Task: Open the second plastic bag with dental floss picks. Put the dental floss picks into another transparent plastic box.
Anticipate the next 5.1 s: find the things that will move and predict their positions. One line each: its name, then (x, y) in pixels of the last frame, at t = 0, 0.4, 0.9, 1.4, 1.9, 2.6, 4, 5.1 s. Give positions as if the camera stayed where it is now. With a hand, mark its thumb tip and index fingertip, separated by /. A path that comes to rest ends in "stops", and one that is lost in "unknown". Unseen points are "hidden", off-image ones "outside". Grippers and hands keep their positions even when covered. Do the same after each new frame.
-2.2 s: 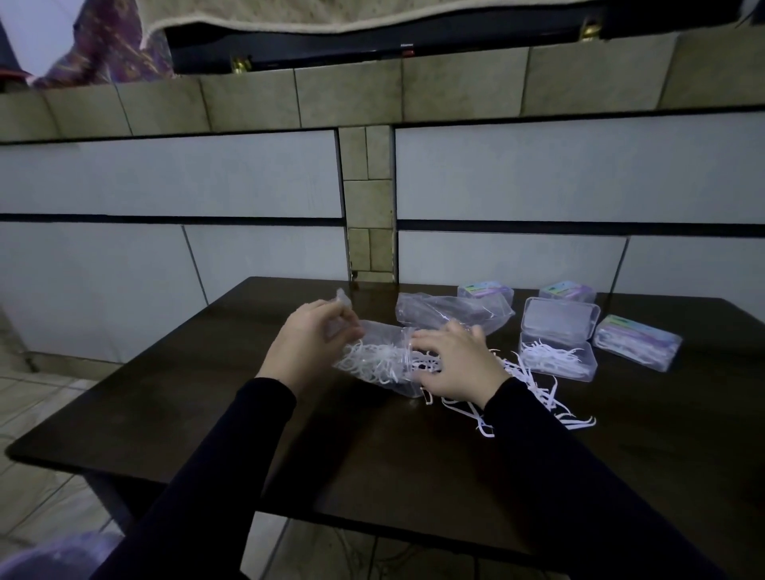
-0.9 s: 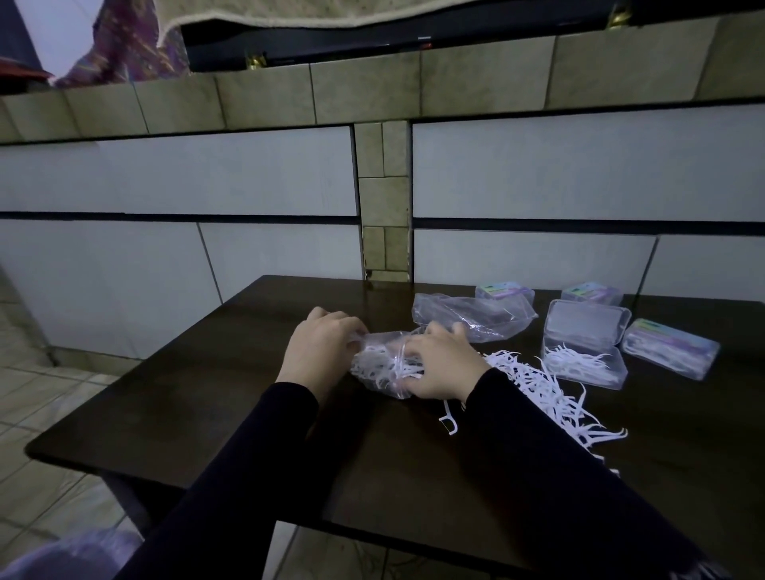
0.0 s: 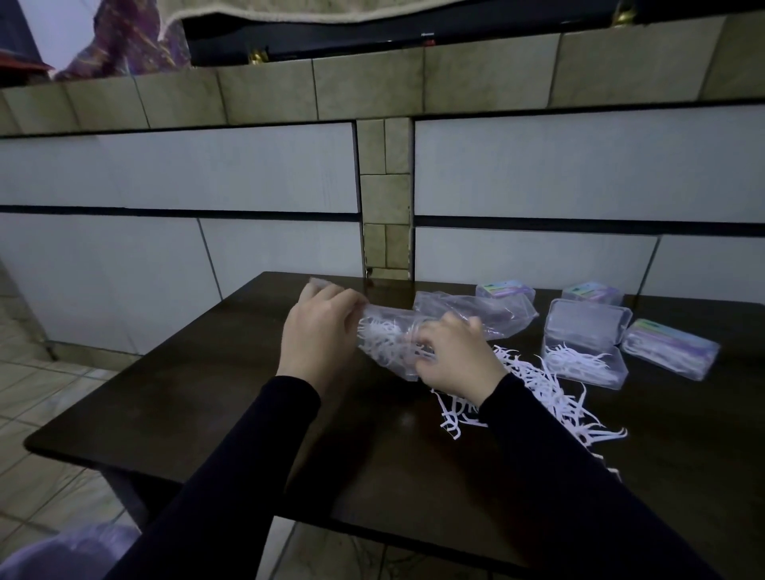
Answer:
clear plastic zip bag: (382, 335) (376, 318) (379, 320) (367, 330) (361, 342) (328, 332) stops
heap of white floss picks: (387, 343) (396, 347) (401, 352) (410, 373) (417, 382) (422, 388) (473, 383) (487, 395)
left hand: (357, 311)/(360, 304) (353, 299)/(350, 289) (358, 303)/(359, 292) (342, 311)/(342, 296) (334, 317)/(338, 306) (362, 354)/(362, 331) (523, 404)/(564, 381) (517, 396)/(544, 380)
right hand: (409, 352)/(403, 340) (413, 357)/(403, 324) (417, 350)/(411, 339) (421, 346)/(404, 349) (426, 352)/(400, 357) (420, 354)/(396, 357) (550, 403)/(608, 400) (569, 425)/(564, 390)

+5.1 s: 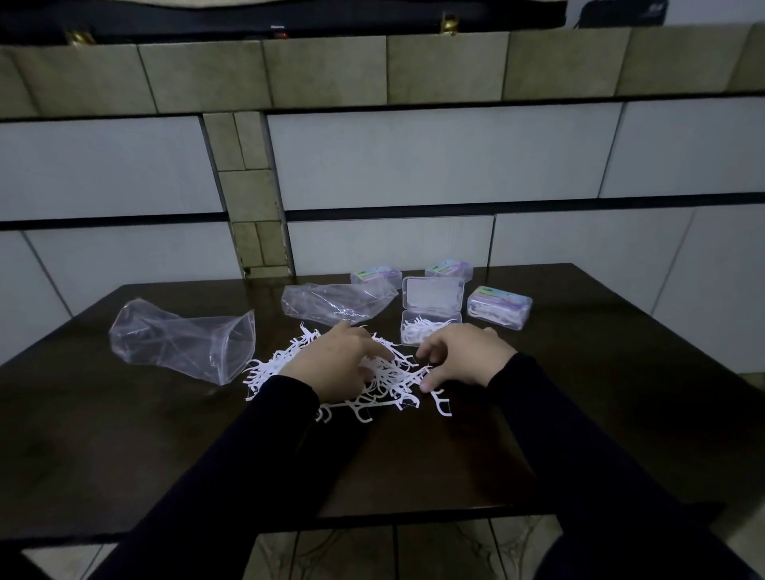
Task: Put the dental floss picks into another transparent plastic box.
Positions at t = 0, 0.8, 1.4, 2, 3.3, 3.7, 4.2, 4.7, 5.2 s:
heap of white floss picks: (347, 373) (343, 352) stops
small bunch of white floss picks: hidden hidden (387, 338) (386, 310) (418, 311) (425, 317) (442, 318) stops
left hand: (374, 369)/(397, 350) (368, 362)/(376, 347) (361, 332)/(359, 331) (355, 295)/(352, 300) (410, 308)/(417, 312) (400, 282)/(407, 275) (438, 311)/(441, 301) (444, 317)/(442, 313) (431, 318)/(438, 313)
right hand: (415, 385)/(415, 356) (390, 375)/(400, 358) (398, 339)/(397, 339) (411, 314)/(409, 315) (429, 311)/(429, 301) (446, 311)/(446, 309) (437, 326)/(446, 303) (440, 332)/(450, 295) (441, 335)/(450, 296)

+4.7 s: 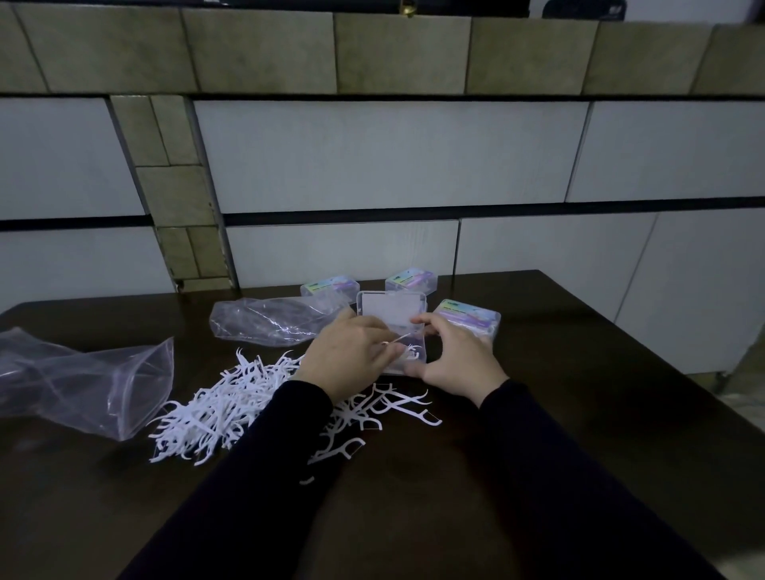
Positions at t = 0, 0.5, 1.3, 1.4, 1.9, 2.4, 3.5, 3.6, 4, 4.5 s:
small bunch of white floss picks: hidden hidden hidden hidden hidden hidden (332, 342) (332, 340) (351, 311) (392, 311)
left hand: (403, 341)/(402, 334) (389, 343)/(397, 335) (360, 411)/(355, 372) (339, 437)/(338, 379) (306, 402)/(313, 371) (303, 383)/(303, 381) (297, 348)/(300, 346) (294, 348)/(297, 346) (306, 305)/(315, 301) (371, 320)/(378, 315)
right hand: (399, 358)/(411, 313) (400, 361)/(411, 314) (386, 409)/(392, 377) (386, 412)/(386, 383) (330, 421)/(350, 378) (367, 392)/(371, 382) (370, 364)/(376, 361) (370, 361)/(374, 357) (375, 337)/(375, 333) (398, 304)/(400, 300)

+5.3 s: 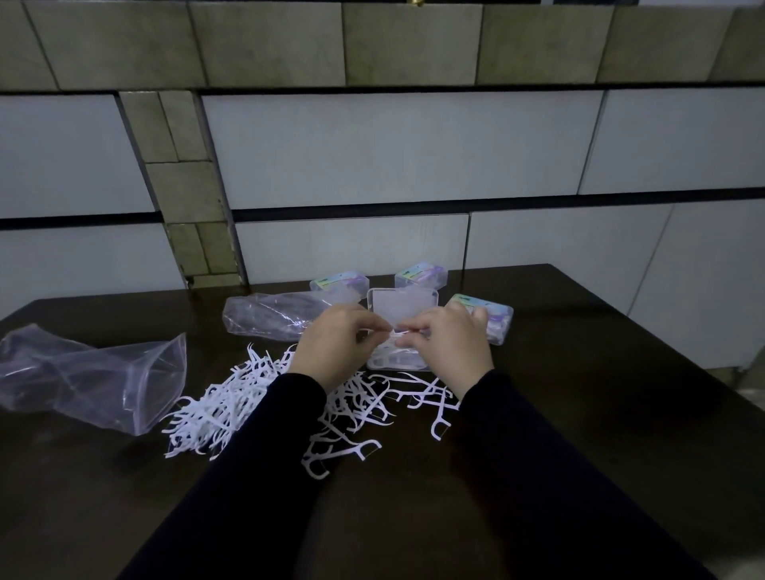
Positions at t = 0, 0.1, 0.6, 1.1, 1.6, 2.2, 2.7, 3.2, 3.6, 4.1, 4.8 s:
small bunch of white floss picks: (394, 334) (395, 335) (414, 338) (420, 341) (406, 343) (409, 341) (406, 346) (406, 346) (406, 346) (406, 346) hidden
small bunch of white floss picks: hidden hidden hidden hidden hidden hidden (430, 396) (430, 396) (423, 400) (408, 387) (397, 351)
left hand: (388, 330)/(390, 327) (385, 331)/(389, 328) (399, 324)/(408, 317) (419, 344)/(426, 328) (381, 331)/(395, 322) (383, 335)/(393, 331) (400, 348)/(401, 350) (413, 398)/(423, 371) (411, 386)/(412, 382) (387, 367)/(387, 360) (363, 345)/(362, 342)
right hand: (397, 328)/(397, 313) (398, 329)/(400, 313) (408, 355)/(421, 310) (417, 349)/(426, 308) (407, 355)/(427, 307) (406, 355)/(428, 307) (423, 354)/(436, 330) (438, 401)/(419, 365) (427, 398)/(427, 380) (437, 387)/(439, 381) (445, 360)/(440, 347)

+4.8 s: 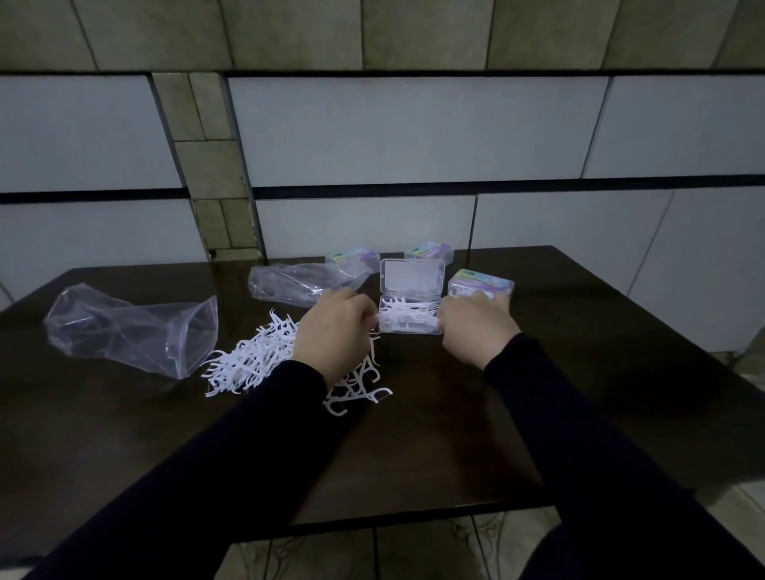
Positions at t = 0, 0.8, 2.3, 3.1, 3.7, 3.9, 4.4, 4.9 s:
small bunch of white floss picks: (406, 315) (404, 275) (428, 306) (409, 307) (409, 307) hidden hidden hidden
left hand: (376, 307)/(375, 306) (397, 277)/(399, 284) (416, 315)/(430, 306) (315, 311)/(319, 316) (300, 325)/(304, 322) (312, 323)/(304, 320) (321, 341)/(310, 337) (304, 312)/(309, 327)
right hand: (449, 323)/(445, 313) (432, 297)/(421, 287) (422, 315)/(436, 284) (381, 341)/(389, 355) (327, 343)/(348, 330) (332, 342)/(360, 325) (354, 345)/(365, 337) (369, 326)/(360, 323)

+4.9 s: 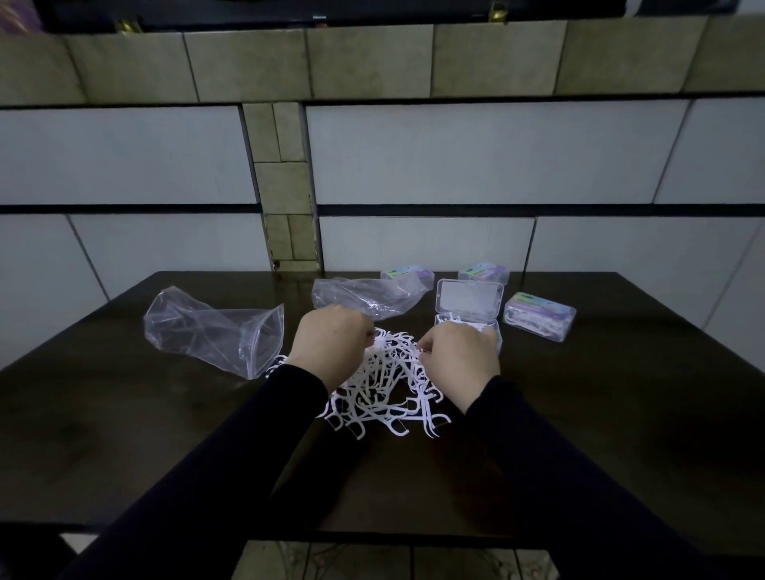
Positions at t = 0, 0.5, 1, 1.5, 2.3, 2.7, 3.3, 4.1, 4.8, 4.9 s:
small bunch of white floss picks: (400, 342) (411, 326) (422, 301) (451, 286) (456, 318) (455, 321) (462, 326) stops
left hand: (366, 325)/(369, 340) (380, 302)/(383, 313) (390, 287)/(398, 286) (429, 273)/(438, 275) (442, 299)/(448, 301) (444, 310)/(443, 315) (446, 306)/(426, 291) (434, 305)/(432, 303) (427, 307)/(425, 299) (431, 316)/(430, 310)
right hand: (426, 344)/(417, 339) (435, 321)/(430, 318) (451, 307)/(446, 304) (474, 293)/(477, 287) (473, 312)/(466, 306) (467, 309)/(460, 301) (489, 314)/(490, 308) (483, 314)/(486, 308) (492, 313)/(491, 311) (497, 315)/(493, 311)

